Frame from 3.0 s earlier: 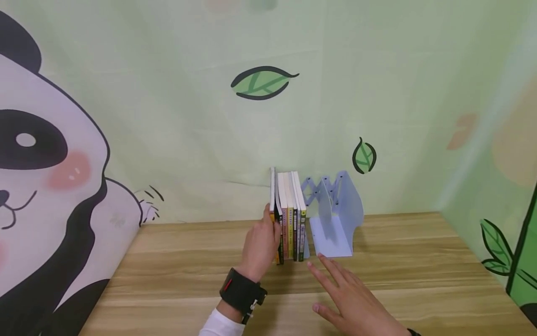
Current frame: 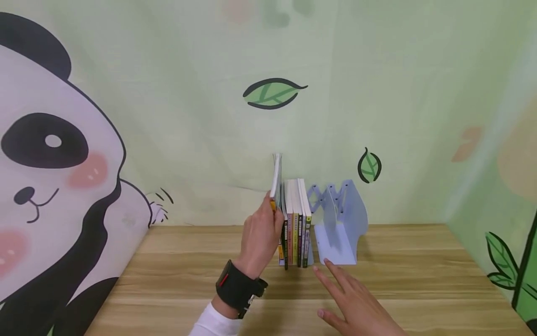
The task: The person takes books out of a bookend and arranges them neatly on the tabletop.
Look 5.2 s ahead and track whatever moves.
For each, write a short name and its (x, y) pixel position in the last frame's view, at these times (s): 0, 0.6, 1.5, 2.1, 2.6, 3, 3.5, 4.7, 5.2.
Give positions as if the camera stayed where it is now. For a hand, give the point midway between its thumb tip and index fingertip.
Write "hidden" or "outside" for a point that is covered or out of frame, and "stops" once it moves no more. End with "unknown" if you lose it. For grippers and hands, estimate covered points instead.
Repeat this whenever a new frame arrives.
blue geography book with Big Ben cover: (276, 201) (275, 194) (267, 185) (266, 174) (265, 178) (264, 180) (274, 197) (309, 247) (316, 265)
left hand: (273, 197) (270, 194) (259, 189) (252, 191) (248, 197) (246, 208) (251, 225) (272, 267) (276, 276)
right hand: (308, 278) (308, 278) (308, 278) (310, 271) (309, 256) (317, 244) (327, 238) (337, 235) (341, 232)

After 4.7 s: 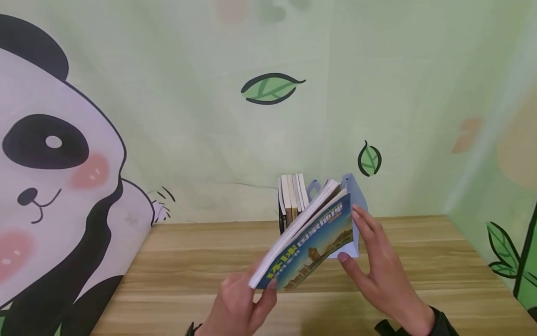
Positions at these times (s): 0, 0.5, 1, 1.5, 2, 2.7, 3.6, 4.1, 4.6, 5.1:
blue geography book with Big Ben cover: (309, 241) (317, 259) (319, 275) (321, 284) (321, 284) (318, 278) (314, 274) stops
left hand: (272, 261) (277, 270) (286, 278) (289, 276) (287, 268) (294, 265) (281, 259) (280, 257) (281, 257) (275, 253)
right hand: (337, 228) (341, 226) (342, 228) (343, 240) (347, 244) (347, 245) (335, 245) stops

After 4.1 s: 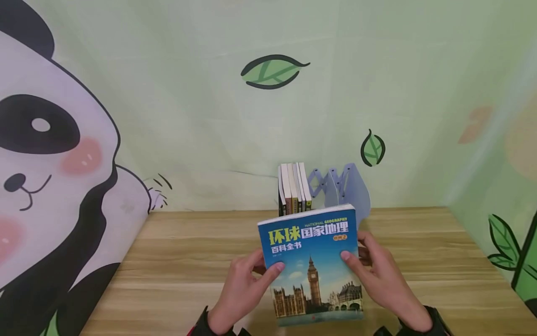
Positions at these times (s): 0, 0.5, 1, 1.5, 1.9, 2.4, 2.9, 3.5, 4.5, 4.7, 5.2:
blue geography book with Big Ben cover: (312, 268) (314, 268) (312, 269) (310, 279) (310, 286) (310, 289) (310, 292) (309, 293) (307, 298) stops
left hand: (280, 249) (281, 249) (275, 244) (275, 244) (275, 246) (277, 250) (278, 257) (278, 260) (275, 267) stops
right hand: (335, 236) (336, 237) (333, 238) (331, 238) (327, 240) (325, 245) (328, 253) (326, 255) (321, 253) stops

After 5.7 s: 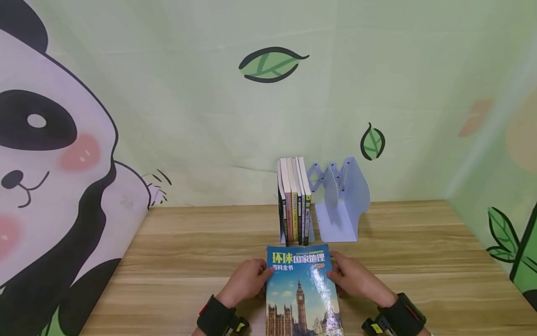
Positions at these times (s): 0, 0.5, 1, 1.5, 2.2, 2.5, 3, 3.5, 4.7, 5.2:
left hand: (270, 266) (268, 265) (266, 265) (262, 247) (273, 248) (274, 245) (276, 241) (279, 224) (280, 209) (281, 208)

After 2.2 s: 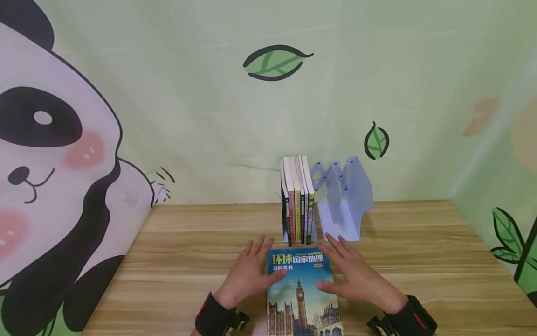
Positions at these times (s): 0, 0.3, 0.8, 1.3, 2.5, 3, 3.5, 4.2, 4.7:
left hand: (276, 247) (277, 244) (279, 239) (282, 222) (283, 208) (284, 206) (284, 202) stops

